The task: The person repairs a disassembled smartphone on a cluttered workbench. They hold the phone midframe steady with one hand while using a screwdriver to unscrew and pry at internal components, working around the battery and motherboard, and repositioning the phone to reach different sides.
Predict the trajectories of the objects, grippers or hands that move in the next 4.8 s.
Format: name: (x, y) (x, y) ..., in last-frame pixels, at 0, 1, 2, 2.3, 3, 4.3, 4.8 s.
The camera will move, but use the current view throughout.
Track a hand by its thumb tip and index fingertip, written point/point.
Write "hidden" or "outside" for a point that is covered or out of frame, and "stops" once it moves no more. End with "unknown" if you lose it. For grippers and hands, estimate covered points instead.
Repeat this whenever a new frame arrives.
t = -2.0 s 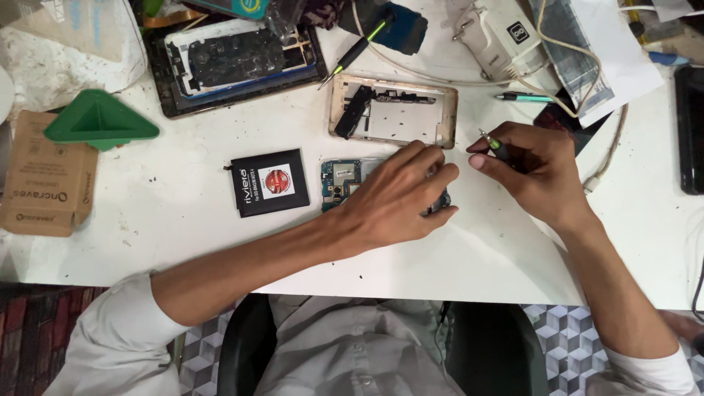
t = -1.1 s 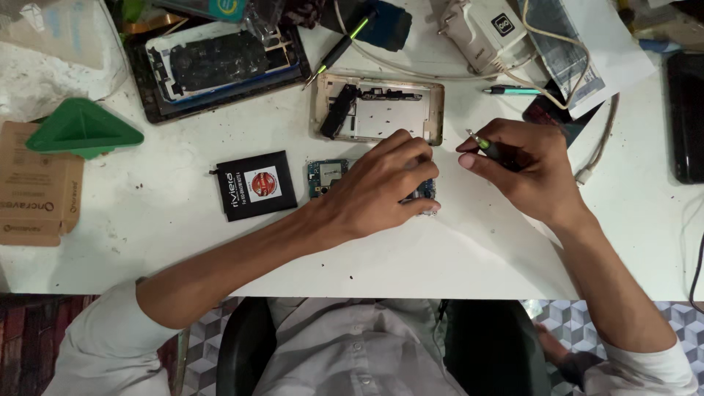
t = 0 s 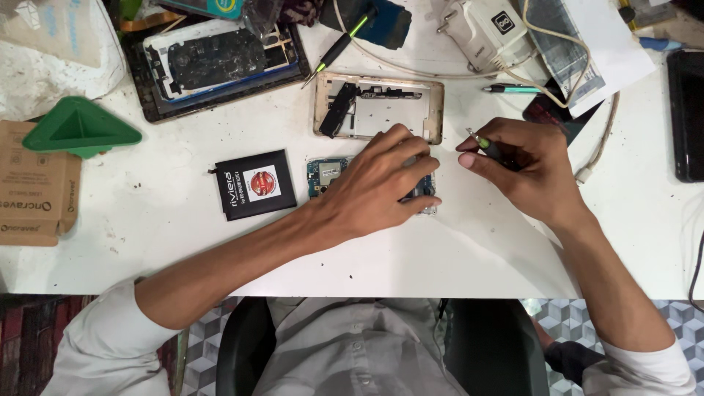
black and green precision screwdriver: (495, 151) (483, 172) (443, 197) (437, 203) (465, 186) (436, 237) (436, 234)
left hand: (430, 208)/(430, 168) (425, 172)/(425, 156) (409, 234)/(433, 137) stops
right hand: (463, 159)/(468, 153) (452, 185)/(451, 171) (436, 216)/(421, 190) (434, 218)/(423, 194) (445, 199)/(437, 180) (444, 200)/(435, 191) (440, 188)/(443, 193)

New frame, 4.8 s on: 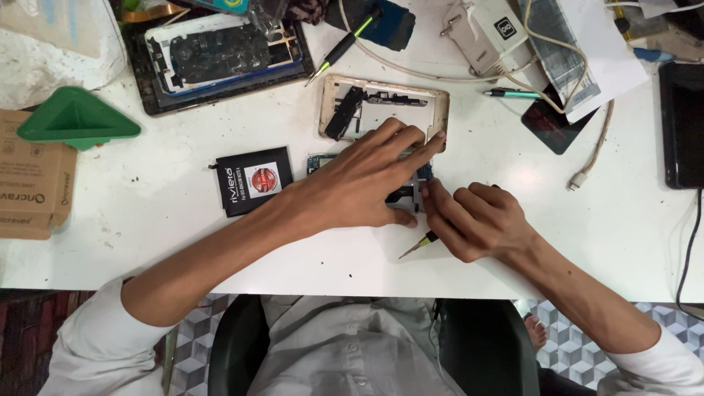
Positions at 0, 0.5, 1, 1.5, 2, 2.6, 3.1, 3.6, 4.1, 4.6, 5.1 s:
black and green precision screwdriver: (432, 235) (465, 211) (461, 199) (458, 200) (460, 199) (463, 193) (468, 189) stops
left hand: (407, 232)/(434, 136) (418, 226)/(441, 131) (421, 203)/(422, 160) (421, 199)/(422, 157) (427, 201)/(423, 156) (416, 185)/(419, 160) (426, 192)/(424, 167) (415, 185)/(431, 163) (419, 200)/(425, 177) (422, 203)/(422, 184) (420, 196)/(427, 180)
right hand: (437, 190)/(440, 194) (450, 182)/(451, 171) (468, 195)/(433, 165) (469, 196)/(436, 170) (470, 193)/(440, 168) (476, 192)/(440, 166) (480, 191)/(442, 163) (473, 183)/(442, 162) (477, 186)/(444, 162) stops

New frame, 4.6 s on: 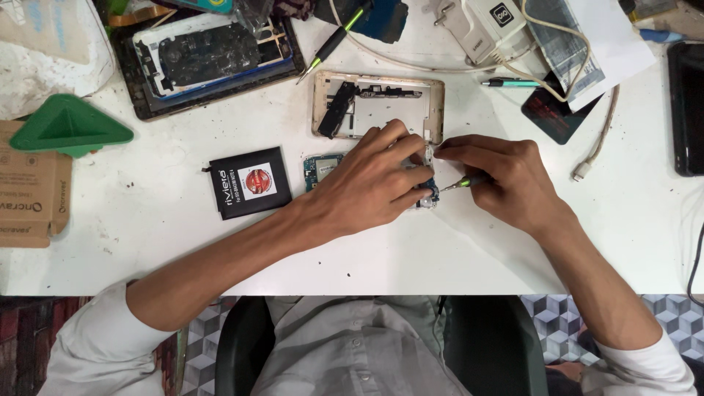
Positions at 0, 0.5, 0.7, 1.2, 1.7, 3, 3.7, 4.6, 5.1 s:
black and green precision screwdriver: (472, 180) (472, 181) (472, 180) (469, 192) (465, 194) (458, 190) (458, 189) (458, 195) (461, 199)
left hand: (423, 198)/(423, 179) (421, 191)/(428, 174) (423, 189)/(425, 170) (418, 211)/(419, 137) (410, 221)/(418, 136) (411, 223)/(416, 137) (411, 222)/(417, 144) (411, 223)/(415, 161) (410, 222)/(414, 163)
right hand: (481, 177)/(446, 153) (481, 178)/(446, 154) (481, 178)/(447, 153) (447, 207)/(438, 175) (463, 192)/(437, 176) (447, 189)/(433, 169) (453, 188)/(439, 170) (470, 192)/(437, 178) (477, 194)/(441, 181)

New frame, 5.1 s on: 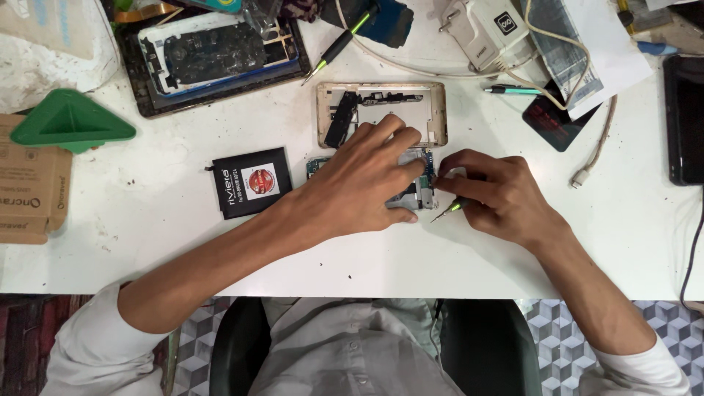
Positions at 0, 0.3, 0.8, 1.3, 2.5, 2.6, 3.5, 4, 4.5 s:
black and green precision screwdriver: (460, 204) (456, 206) (457, 202) (453, 202) (501, 152) (500, 154) (464, 151) (470, 155) (512, 152)
left hand: (409, 225)/(414, 167) (410, 226)/(418, 182) (406, 225)/(408, 194) (406, 228)/(403, 198) (404, 223)/(408, 188) (402, 223)/(398, 194) (403, 229)/(403, 202) stops
right hand: (475, 199)/(440, 186) (469, 203)/(439, 190) (472, 196)/(435, 180) (466, 196)/(432, 181) (488, 162)/(471, 139) (479, 166)/(468, 138) (455, 163)/(448, 132) (459, 163)/(478, 138) (497, 152)/(501, 148)

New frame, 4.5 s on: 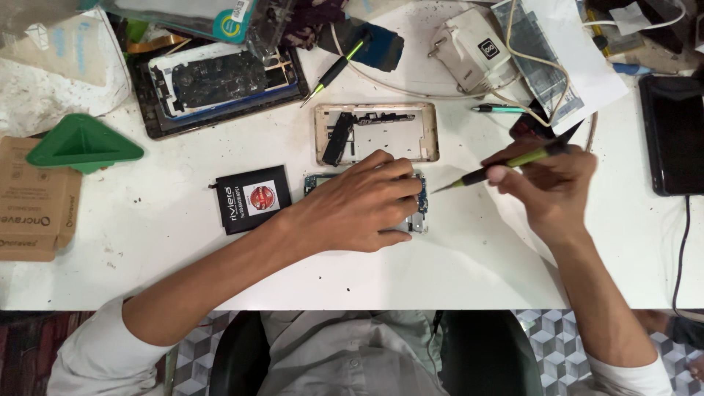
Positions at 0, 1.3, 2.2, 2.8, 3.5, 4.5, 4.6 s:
black and green precision screwdriver: (504, 166) (487, 178) (491, 167) (499, 153) (501, 204) (493, 209) (493, 206)
left hand: (400, 245)/(399, 214) (400, 245)/(398, 213) (403, 240)/(395, 214) (408, 233)/(403, 205) (411, 232)/(400, 207) (406, 237)/(411, 207) (406, 235)/(410, 207)
right hand: (489, 167)/(493, 163) (464, 177)/(460, 178) (470, 169)/(465, 169) (477, 153)/(471, 156) (478, 198)/(473, 195) (465, 199)/(466, 204) (469, 197)/(464, 203)

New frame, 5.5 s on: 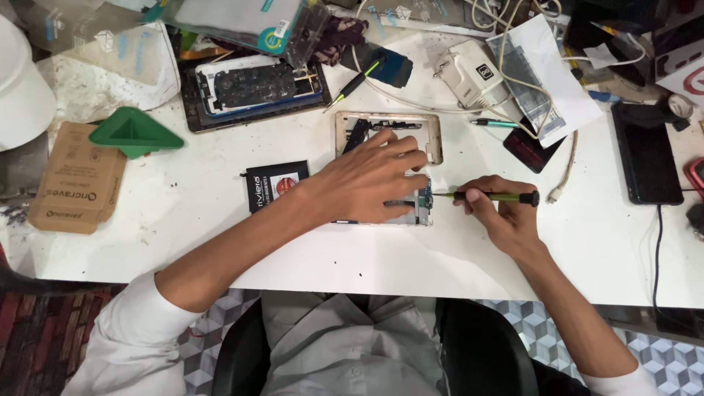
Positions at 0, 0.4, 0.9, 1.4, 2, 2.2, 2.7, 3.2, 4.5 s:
black and green precision screwdriver: (489, 196) (491, 194) (464, 204) (466, 216) (487, 238) (483, 228) (468, 235) (456, 257) (447, 262)
smartphone midframe with circuit boards: (377, 198) (378, 198) (380, 195) (400, 200) (414, 206) stops
left hand: (406, 213)/(413, 187) (407, 190)/(405, 159) (350, 223)/(397, 176) (359, 218)/(401, 177) (354, 227)/(390, 181) (357, 233)/(389, 183) (357, 231)/(378, 189) (360, 234)/(384, 190) (358, 238)/(382, 192)
right hand: (470, 191)/(461, 192) (470, 188)/(461, 187) (446, 208)/(449, 202) (445, 234)/(453, 222) (478, 255)/(459, 228) (466, 233)/(453, 214) (453, 261)/(437, 232) (443, 260)/(433, 238) (438, 262)/(430, 248)

